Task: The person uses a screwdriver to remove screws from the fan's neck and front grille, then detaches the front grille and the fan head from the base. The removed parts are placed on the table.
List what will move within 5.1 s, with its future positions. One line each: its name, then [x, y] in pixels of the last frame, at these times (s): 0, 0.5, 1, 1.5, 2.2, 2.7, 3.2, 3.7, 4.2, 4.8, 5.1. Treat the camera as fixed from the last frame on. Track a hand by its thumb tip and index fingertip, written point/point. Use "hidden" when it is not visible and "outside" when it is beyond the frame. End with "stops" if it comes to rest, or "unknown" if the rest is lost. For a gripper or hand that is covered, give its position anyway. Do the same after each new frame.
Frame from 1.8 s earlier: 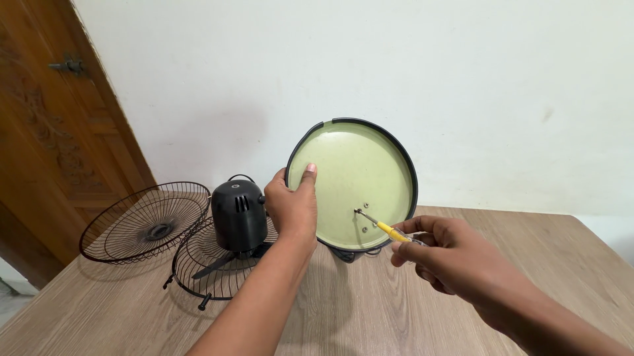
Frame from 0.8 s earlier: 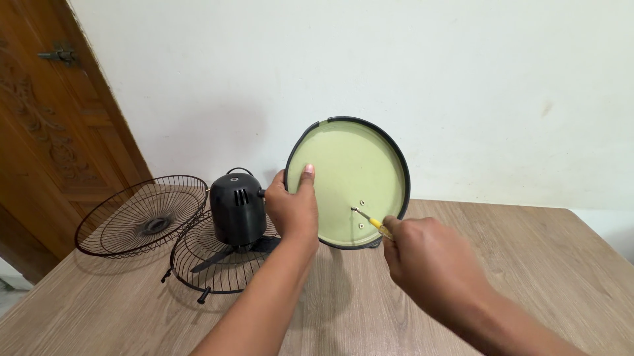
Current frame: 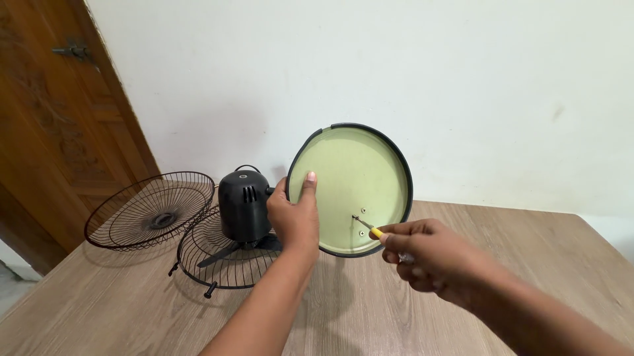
round fan base with green underside and black neck: [350, 190] [347, 190] [351, 196] [351, 198] [355, 207] [355, 210] [351, 206] [354, 214] stops
yellow and red screwdriver: [383, 237] [388, 250] [381, 248] [387, 253] [377, 258] [387, 269] [360, 244] [383, 266] [359, 251] [381, 275] [361, 252]
left hand: [310, 173]/[307, 180] [313, 170]/[309, 181] [318, 174]/[312, 184] [321, 184]/[318, 186] [334, 216]/[331, 214] [334, 219]/[331, 217] [330, 216]/[327, 213] [333, 220]/[331, 219] stops
right hand: [388, 239]/[379, 238] [384, 242]/[376, 253] [383, 260]/[379, 250] [391, 248]/[366, 249] [369, 261]/[364, 243] [386, 254]/[369, 255] [379, 276]/[370, 248] [380, 255]/[365, 246] [381, 276]/[370, 255] [372, 261]/[372, 261] [378, 274]/[375, 261]

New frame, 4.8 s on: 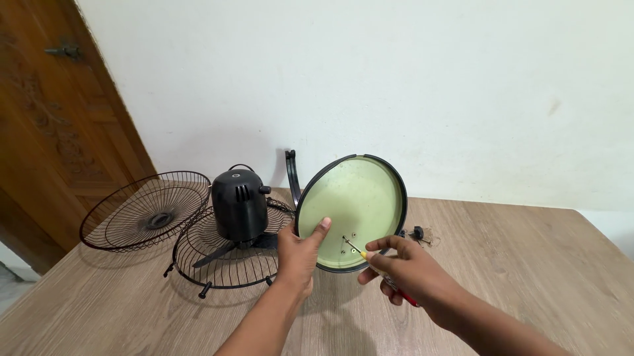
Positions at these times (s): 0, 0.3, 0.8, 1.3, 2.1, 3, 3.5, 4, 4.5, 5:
round fan base with green underside and black neck: [351, 213] [351, 211] [346, 207] [338, 201] [339, 195] [337, 195] [340, 200] [337, 196] [333, 194] [337, 198]
yellow and red screwdriver: [378, 270] [359, 248] [379, 261] [350, 238] [364, 239] [361, 240] [374, 251] [361, 244] [354, 238] [368, 247]
left hand: [328, 220]/[325, 218] [330, 219]/[328, 216] [323, 217]/[323, 216] [319, 215]/[317, 214] [319, 207]/[316, 207] stops
right hand: [369, 256]/[370, 256] [376, 270]/[373, 256] [379, 250]/[358, 249] [373, 258]/[370, 241] [372, 245]/[366, 241] [374, 246]/[377, 243] [375, 242]/[358, 248] [368, 251]/[367, 250] [367, 250]/[370, 244] [374, 240]/[356, 249]

